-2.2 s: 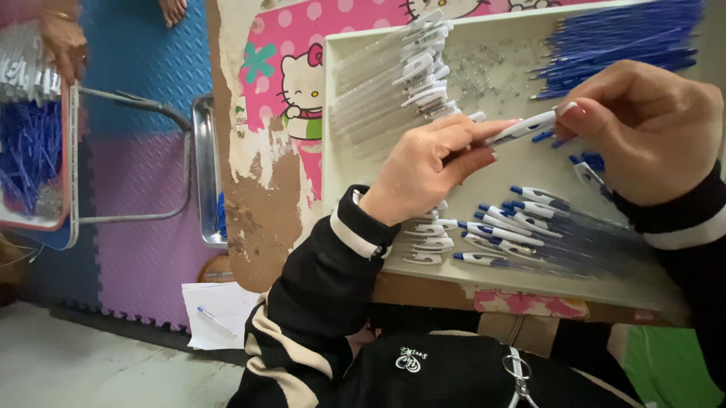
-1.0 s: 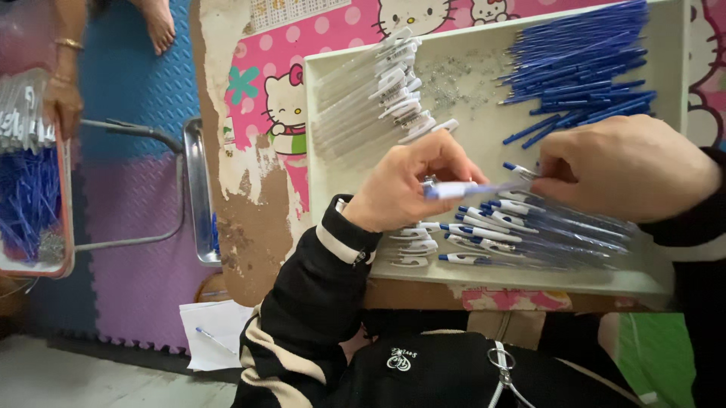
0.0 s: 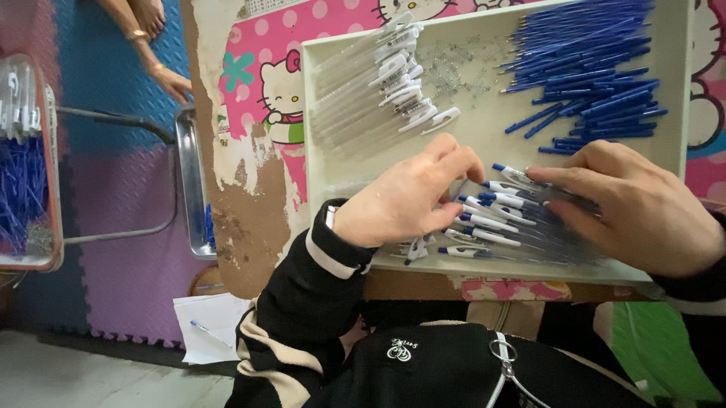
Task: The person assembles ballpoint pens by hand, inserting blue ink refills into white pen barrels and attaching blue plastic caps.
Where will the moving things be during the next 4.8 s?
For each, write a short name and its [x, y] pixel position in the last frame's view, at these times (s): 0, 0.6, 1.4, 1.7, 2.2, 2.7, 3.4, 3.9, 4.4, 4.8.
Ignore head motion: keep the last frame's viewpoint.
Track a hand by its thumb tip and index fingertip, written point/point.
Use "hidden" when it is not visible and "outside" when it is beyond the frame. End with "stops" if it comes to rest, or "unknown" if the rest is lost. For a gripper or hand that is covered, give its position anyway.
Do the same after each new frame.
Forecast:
clear pen barrel with white clip: [413, 136] [413, 136] [432, 127] [416, 125] [426, 133] [446, 134] [436, 127] [424, 115] [428, 119] [440, 129]
left hand: [455, 206]/[480, 187] [535, 254]/[529, 256] [440, 133]/[430, 124] [425, 131]/[415, 126] [449, 130]/[443, 121] [460, 137]/[456, 126] [436, 122]/[452, 109] [424, 110]/[434, 95] [428, 112]/[443, 100] [447, 133]/[459, 110]
right hand: [556, 206]/[531, 167] [608, 162]/[613, 145] [522, 123]/[523, 124] [485, 98]/[475, 101] [492, 97]/[479, 96] [483, 111]/[484, 111] [540, 121]/[537, 110] [568, 96]/[582, 105] [600, 14]/[608, 30] [546, 72]/[560, 68]

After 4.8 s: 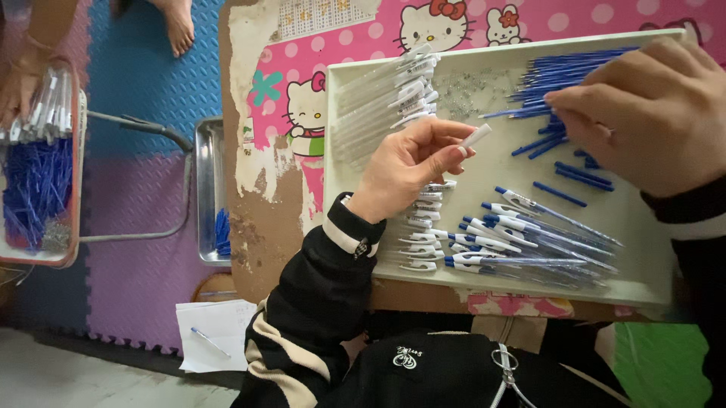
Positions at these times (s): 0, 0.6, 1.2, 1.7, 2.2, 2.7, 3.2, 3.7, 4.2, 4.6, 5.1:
clear pen barrel with white clip: [454, 150] [451, 147] [462, 158] [459, 157] [456, 156] [451, 150] [459, 148] [464, 154] [464, 154] [472, 155] [482, 146]
thin blue ink refill: [528, 110] [535, 114] [524, 125] hidden hidden hidden hidden hidden hidden hidden hidden
blue plastic pen cap tube: [559, 194] [559, 194] [559, 194] [559, 194] [555, 177] [542, 106] [533, 116] [527, 130] [527, 125] [517, 140] [534, 121]
right hand: [551, 103]/[564, 100] [562, 117]/[570, 107] [549, 136]/[558, 108] [537, 157]/[547, 157] [554, 179]/[561, 182] [553, 107]/[543, 95] [540, 115]/[539, 107] [529, 127]/[526, 124] [542, 116]/[551, 110] [518, 138]/[530, 133] [539, 112]/[541, 116]

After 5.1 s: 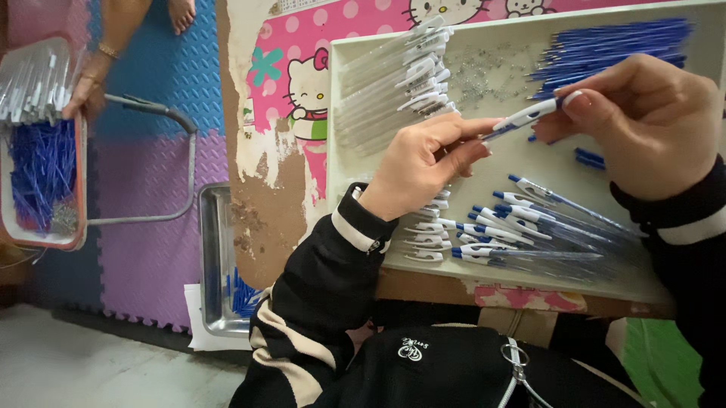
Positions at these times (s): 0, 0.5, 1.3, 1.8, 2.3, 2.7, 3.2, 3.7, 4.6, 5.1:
clear pen barrel with white clip: [499, 130] [495, 132] [495, 132] [607, 152] [571, 210] [581, 214] [581, 214] [581, 214] hidden hidden
blue plastic pen cap tube: [560, 103] [559, 105] [561, 111] [533, 154] [515, 181] [515, 181] [515, 181] [515, 181] hidden hidden
clear pen barrel with white clip: hidden hidden hidden hidden [435, 175] [439, 171] [447, 141] [456, 131] [471, 139] [464, 131]
left hand: [484, 149]/[499, 122] [484, 150]/[499, 124] [484, 143]/[498, 126] [494, 168]/[494, 157] [435, 189]/[426, 175] [439, 171]/[431, 167] [461, 142]/[458, 130] [465, 135]/[471, 120] [473, 139]/[490, 120] [462, 125]/[483, 110]
right hand: [564, 92]/[566, 96] [564, 92]/[562, 97] [574, 107]/[572, 87] [580, 168]/[551, 155] [561, 219]/[544, 183] [555, 119]/[559, 116] [533, 80]/[536, 101] [525, 104]/[523, 105] [515, 117]/[514, 114] [560, 125]/[564, 120]

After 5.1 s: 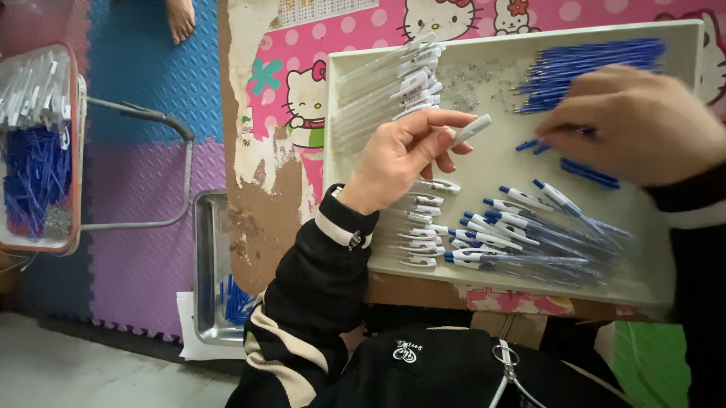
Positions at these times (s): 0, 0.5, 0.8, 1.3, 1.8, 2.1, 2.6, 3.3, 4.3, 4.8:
clear pen barrel with white clip: [453, 141] [453, 138] [453, 139] [455, 141] [456, 144] [457, 145] [458, 146] [461, 150] [466, 150] [463, 144]
thin blue ink refill: hidden hidden hidden hidden [536, 102] [530, 106] [504, 123] hidden hidden hidden
blue plastic pen cap tube: hidden hidden hidden hidden hidden hidden hidden [531, 132] [531, 125] [531, 113]
left hand: [450, 135]/[470, 121] [456, 143]/[470, 119] [455, 142]/[470, 122] [456, 144]/[473, 124] [459, 146]/[475, 126] [460, 148]/[476, 128] [460, 149]/[478, 129] [463, 153]/[481, 135] [463, 151]/[480, 135] [461, 148]/[478, 129]
right hand: [543, 135]/[547, 130] [548, 109]/[554, 108] [607, 57]/[602, 48] [589, 63]/[604, 62] [574, 78]/[580, 72] [570, 101]/[572, 79] [567, 107]/[538, 88] [519, 135]/[504, 129] [515, 134]/[502, 120] [554, 105]/[545, 96]

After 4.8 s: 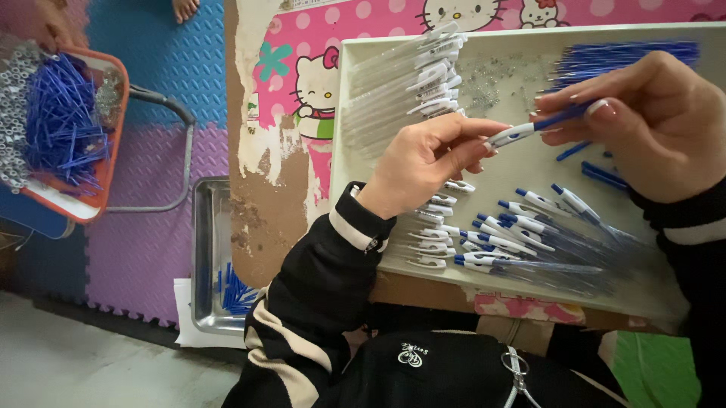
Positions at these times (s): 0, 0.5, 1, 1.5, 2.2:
clear pen barrel with white clip: [487, 144] [483, 143] [489, 147] [503, 128] [504, 131]
blue plastic pen cap tube: [564, 114] [550, 118] [545, 128] [573, 102] [570, 108]
right hand: [590, 107]/[580, 97] [568, 109]/[560, 109] [545, 123]/[540, 127] [575, 92]/[565, 95] [568, 99]/[572, 110]

